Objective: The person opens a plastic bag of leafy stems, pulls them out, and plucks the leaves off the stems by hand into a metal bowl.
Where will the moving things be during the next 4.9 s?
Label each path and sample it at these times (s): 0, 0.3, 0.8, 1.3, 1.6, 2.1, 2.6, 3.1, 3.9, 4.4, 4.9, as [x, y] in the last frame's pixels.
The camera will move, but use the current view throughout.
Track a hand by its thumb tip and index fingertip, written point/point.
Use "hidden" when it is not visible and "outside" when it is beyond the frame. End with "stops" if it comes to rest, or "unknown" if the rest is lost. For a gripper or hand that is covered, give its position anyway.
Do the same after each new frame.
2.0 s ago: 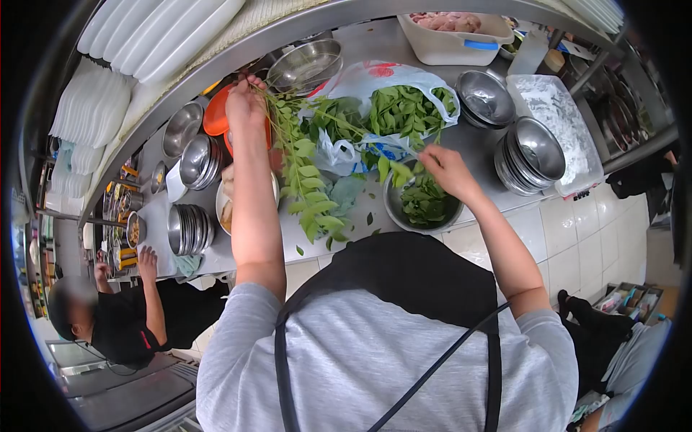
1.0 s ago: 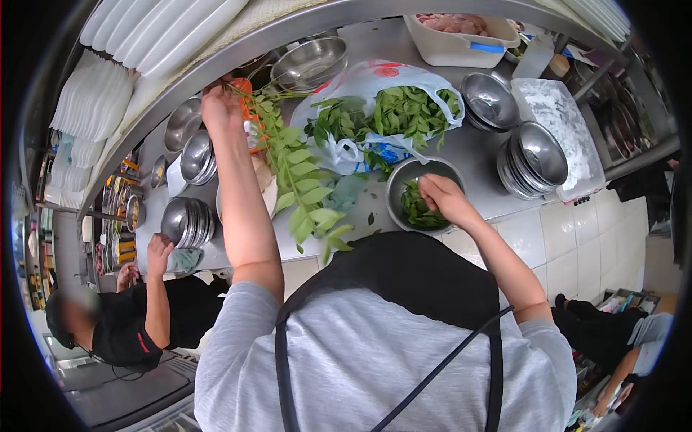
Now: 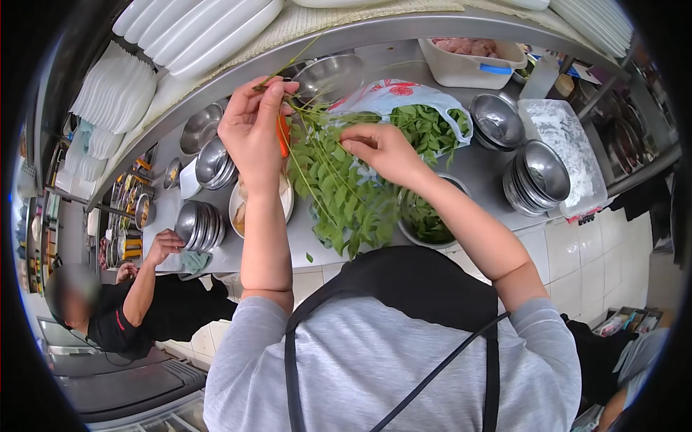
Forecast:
leafy stem with pale green leaves: [333, 173] [339, 177] [305, 197] [317, 167] [338, 184] [349, 190] [325, 190] [303, 177] [331, 165] [307, 148] [309, 176]
left hand: [279, 85]/[277, 78] [284, 87]/[284, 80] [211, 124]/[215, 122] [261, 94]/[258, 90] [291, 92]/[287, 87] [268, 115]/[269, 121] [235, 122]/[237, 128] [227, 110]/[227, 112] [229, 107]/[231, 114] [223, 128]/[227, 136] [226, 116]/[225, 127]
right hand: [346, 145]/[341, 141] [344, 144]/[357, 156] [407, 191]/[413, 206] [386, 168]/[387, 171] [328, 151]/[338, 147] [362, 172]/[371, 173] [423, 206]/[427, 205] [436, 195]/[438, 191] [378, 174]/[383, 173] [456, 178]/[457, 194] [442, 210]/[441, 204]

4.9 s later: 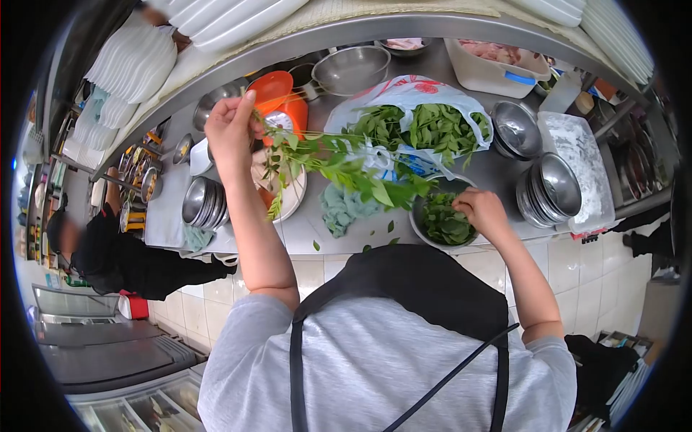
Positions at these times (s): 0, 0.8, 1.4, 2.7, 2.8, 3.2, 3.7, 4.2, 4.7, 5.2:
leafy stem with pale green leaves: [330, 162] [375, 152] [366, 144] [378, 155] [379, 156] [378, 154] [378, 147] [359, 135] [371, 144] [366, 139]
left hand: [250, 92]/[248, 103] [364, 92]/[352, 100] [314, 84]/[305, 94] [364, 93]/[355, 97] [367, 96]/[357, 99] [368, 95]/[356, 97] [347, 86]/[338, 91] [293, 85]/[289, 93] [319, 79]/[309, 87] [316, 82]/[309, 90]
right hand: [457, 211]/[456, 205] [377, 144]/[375, 121] [433, 150]/[432, 154] [388, 166]/[391, 160] [388, 172]/[392, 166] [388, 174]/[389, 167] [384, 169]/[393, 176] [434, 195]/[436, 207] [419, 164]/[423, 162] [390, 164]/[400, 160]

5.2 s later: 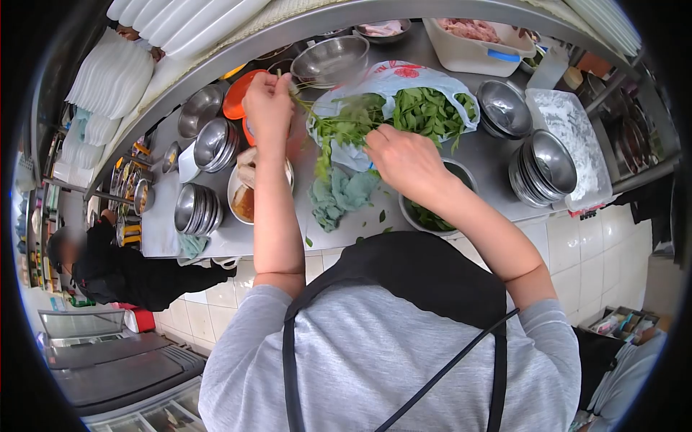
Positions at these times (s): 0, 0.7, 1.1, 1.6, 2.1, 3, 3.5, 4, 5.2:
leafy stem with pale green leaves: [335, 130] [272, 183] [322, 164] [338, 166] [338, 166] [338, 166] [338, 166] [338, 166] hidden
branching stem with dark green leaves: hidden hidden hidden hidden [398, 107] [355, 97] [376, 88] [335, 76] [326, 123]
pale blue plastic bag of greens: [395, 110] [395, 110] [395, 110] [396, 109] [395, 100] [401, 103] [415, 102] [418, 89] [418, 89]
left hand: [290, 77]/[283, 86] [268, 136]/[267, 141] [295, 112]/[287, 112] [362, 101]/[367, 100] [362, 114]/[364, 109] [308, 119]/[309, 116] [321, 65]/[324, 59] [269, 71]/[270, 64] [277, 126]/[285, 121]
right hand: [371, 153]/[382, 148] [442, 199]/[448, 195] [438, 198]/[440, 193] [411, 107]/[399, 96] [416, 77]/[405, 60] [420, 73]/[415, 59] [410, 101]/[428, 47] [427, 105]/[427, 97] [408, 73]/[408, 52]

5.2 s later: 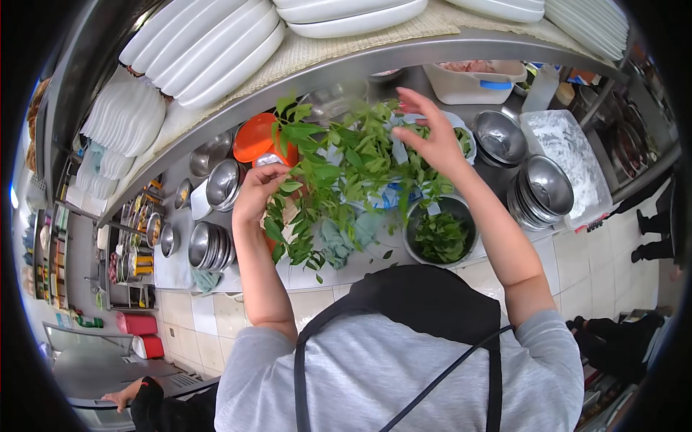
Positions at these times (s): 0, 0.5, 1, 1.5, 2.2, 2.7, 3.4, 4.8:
branching stem with dark green leaves: [330, 173] [333, 171] [337, 175] [330, 158] [372, 175] [360, 178] [336, 183] [346, 179]
left hand: [286, 176]/[292, 171] [285, 168]/[284, 161] [309, 159]/[309, 153] [283, 138]/[286, 129] [359, 149]/[365, 147] [339, 159]/[341, 153] [257, 165]/[257, 161] [418, 203]/[418, 199]
right hand: [401, 123]/[400, 102] [411, 116]/[406, 99] [391, 156]/[391, 151] [426, 142]/[429, 155] [404, 172]/[409, 192] [412, 186]/[415, 204] [421, 184]/[416, 196] [426, 205]/[424, 217]

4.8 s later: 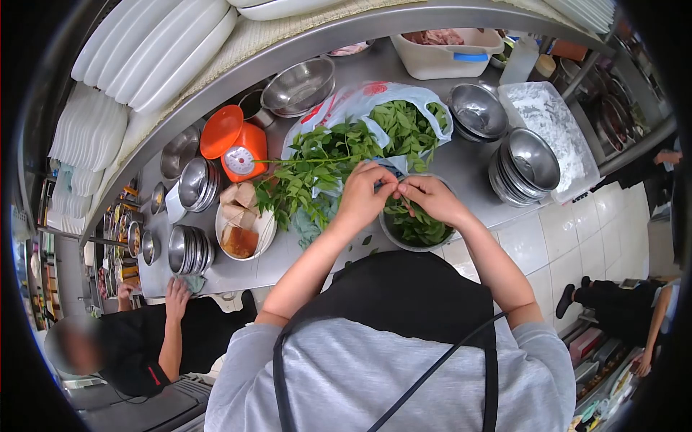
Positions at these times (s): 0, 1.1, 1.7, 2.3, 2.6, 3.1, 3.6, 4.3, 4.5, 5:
branching stem with dark green leaves: [316, 167] [316, 167] [316, 167] [316, 167] [316, 167] [304, 172] [311, 160] [293, 177] [306, 194] [318, 206]
left hand: [392, 186]/[392, 183] [394, 196]/[392, 192] [395, 202]/[392, 196] [396, 200]/[397, 194] [351, 179]/[352, 177] [227, 168]/[228, 161] [267, 166]/[267, 158] [244, 211]/[246, 204] [251, 219]/[253, 211] [263, 217]/[265, 214]
right hand: [401, 188]/[399, 201] [405, 197]/[402, 203] [401, 198]/[404, 203] [405, 197]/[409, 210] [406, 198]/[413, 212] [406, 206]/[407, 205] [412, 208]/[413, 203] [428, 189]/[424, 182] [418, 157]/[408, 142] [388, 182]/[389, 179]

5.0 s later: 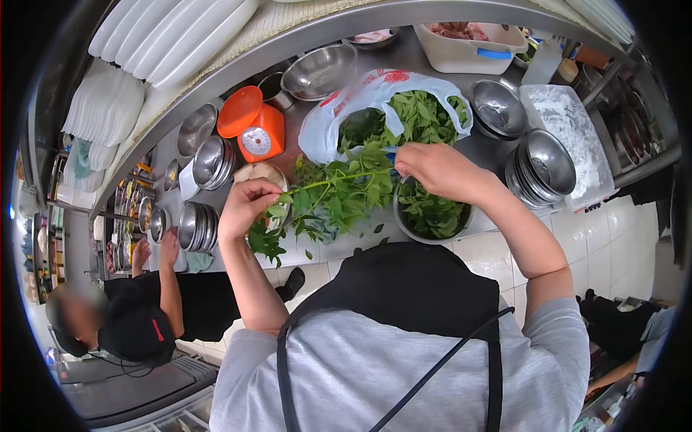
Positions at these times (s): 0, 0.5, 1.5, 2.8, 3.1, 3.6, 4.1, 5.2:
branching stem with dark green leaves: [333, 189] [319, 197] [332, 188] [340, 177] [342, 175] [346, 173] [322, 161] [328, 162]
left hand: [276, 197]/[279, 194] [256, 206]/[260, 200] [275, 185]/[277, 182] [333, 178]/[337, 176] [329, 192]/[334, 187] [334, 194]/[339, 190] [288, 175]/[290, 177] [310, 149]/[315, 147]
right hand: [405, 170]/[406, 167] [466, 139]/[469, 146] [407, 166]/[413, 165] [352, 171]/[360, 168] [375, 175]/[384, 173] [359, 154]/[357, 163] [403, 147]/[410, 163] [409, 187]/[418, 205]

